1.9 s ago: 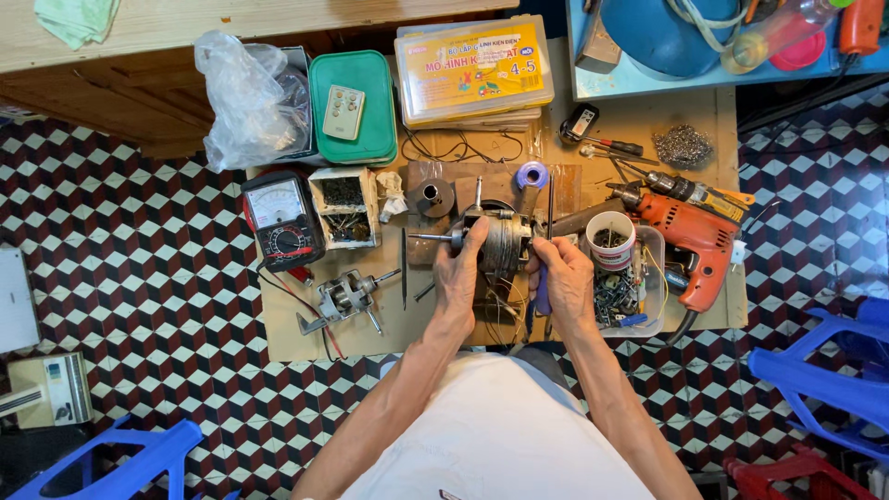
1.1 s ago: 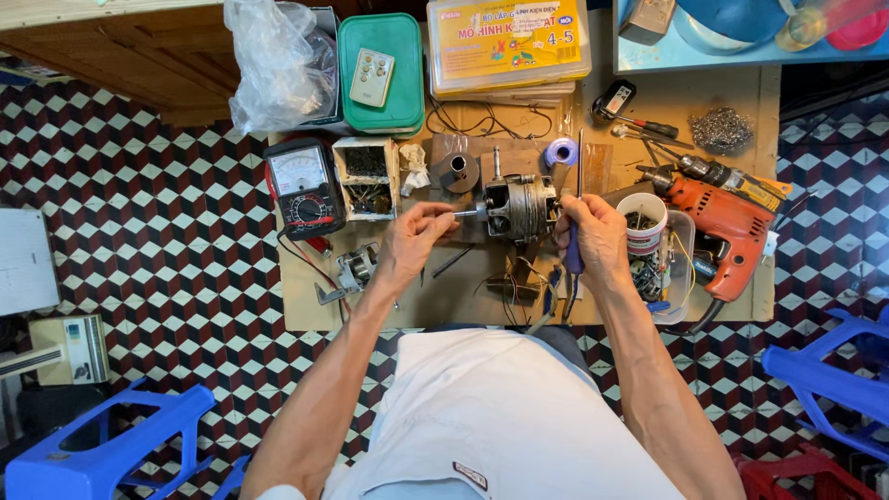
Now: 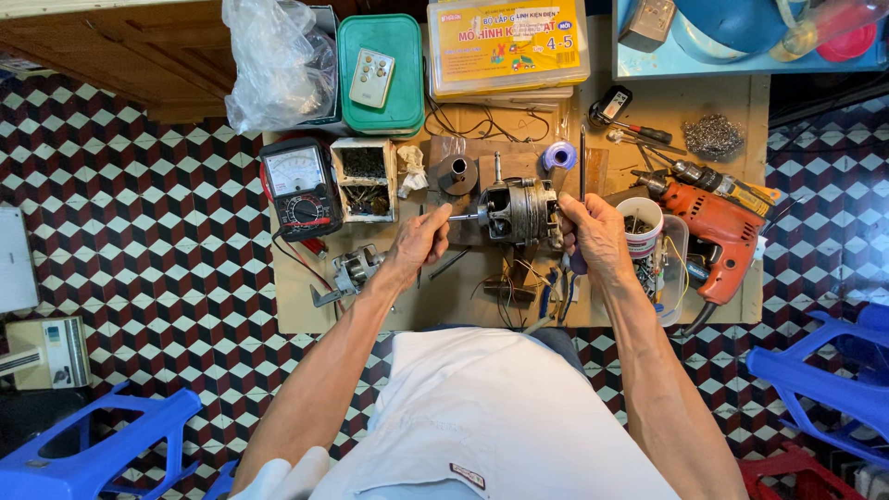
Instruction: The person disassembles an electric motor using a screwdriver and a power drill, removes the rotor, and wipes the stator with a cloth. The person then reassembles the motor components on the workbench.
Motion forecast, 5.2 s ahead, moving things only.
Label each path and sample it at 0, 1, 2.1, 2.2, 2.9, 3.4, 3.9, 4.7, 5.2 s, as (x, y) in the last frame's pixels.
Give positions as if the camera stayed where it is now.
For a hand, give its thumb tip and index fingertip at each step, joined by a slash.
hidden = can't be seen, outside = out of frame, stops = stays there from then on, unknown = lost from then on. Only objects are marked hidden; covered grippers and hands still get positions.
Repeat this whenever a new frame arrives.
blue-handled screwdriver: (581, 208) (580, 210) (572, 228) (571, 232) (615, 230) (592, 220) (588, 220) stops
left hand: (445, 208)/(441, 236) (444, 204)/(443, 233) (448, 215)/(441, 239) (448, 209)/(443, 233) (556, 229)/(507, 193) (548, 238)/(521, 195) (547, 238)/(519, 202) stops
right hand: (565, 198)/(569, 216) (563, 193)/(569, 222) (556, 205)/(564, 229) (554, 208)/(562, 231) (634, 246)/(611, 226) (615, 236)/(596, 217) (612, 239)/(594, 218) stops

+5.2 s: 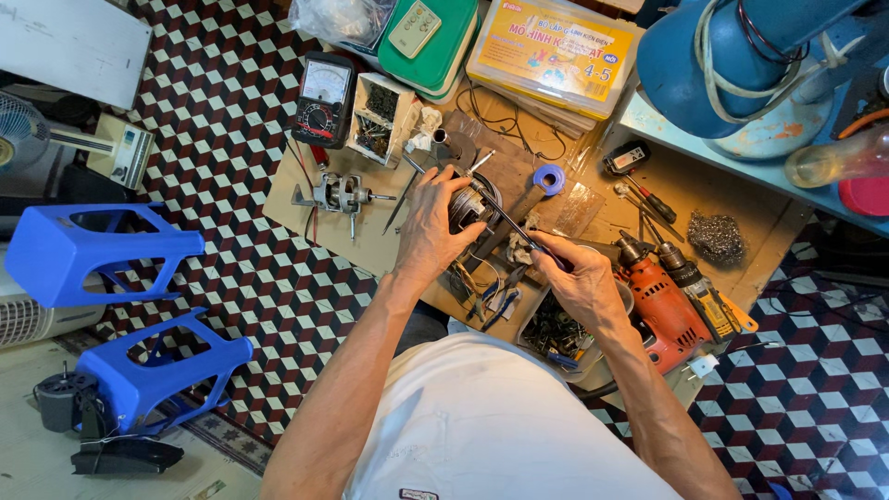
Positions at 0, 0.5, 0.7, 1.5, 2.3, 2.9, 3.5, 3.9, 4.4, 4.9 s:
blue-handled screwdriver: (524, 233) (524, 232) (525, 233) (521, 230) (526, 232) (502, 277) (498, 274) stops
left hand: (483, 229)/(467, 182) (484, 229)/(466, 182) (484, 229)/(466, 182) (483, 231)/(470, 182) (479, 239)/(468, 180) (453, 235)/(438, 171) stops
right hand: (535, 258)/(532, 235) (536, 259)/(532, 237) (535, 259)/(531, 236) (526, 253)/(535, 231) (531, 250)/(533, 242) (513, 309)/(507, 278) (503, 300)/(499, 270) stops

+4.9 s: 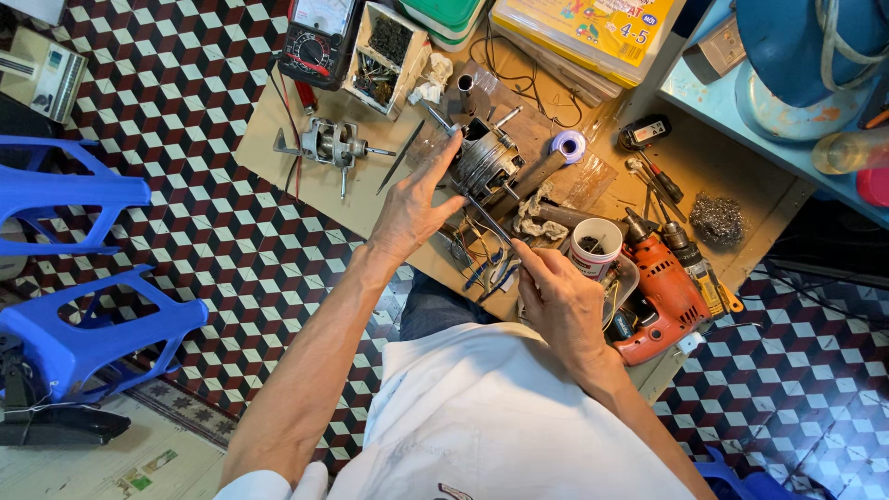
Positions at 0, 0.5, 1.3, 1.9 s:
blue-handled screwdriver: (511, 246) (513, 247) (512, 244) (551, 281)
left hand: (464, 205)/(457, 131) (460, 201)/(458, 133) (460, 201)/(468, 134) (401, 121)/(407, 116)
right hand: (518, 276)/(516, 245) (517, 262)/(514, 243) (514, 258)/(513, 243) (559, 301)/(549, 292)

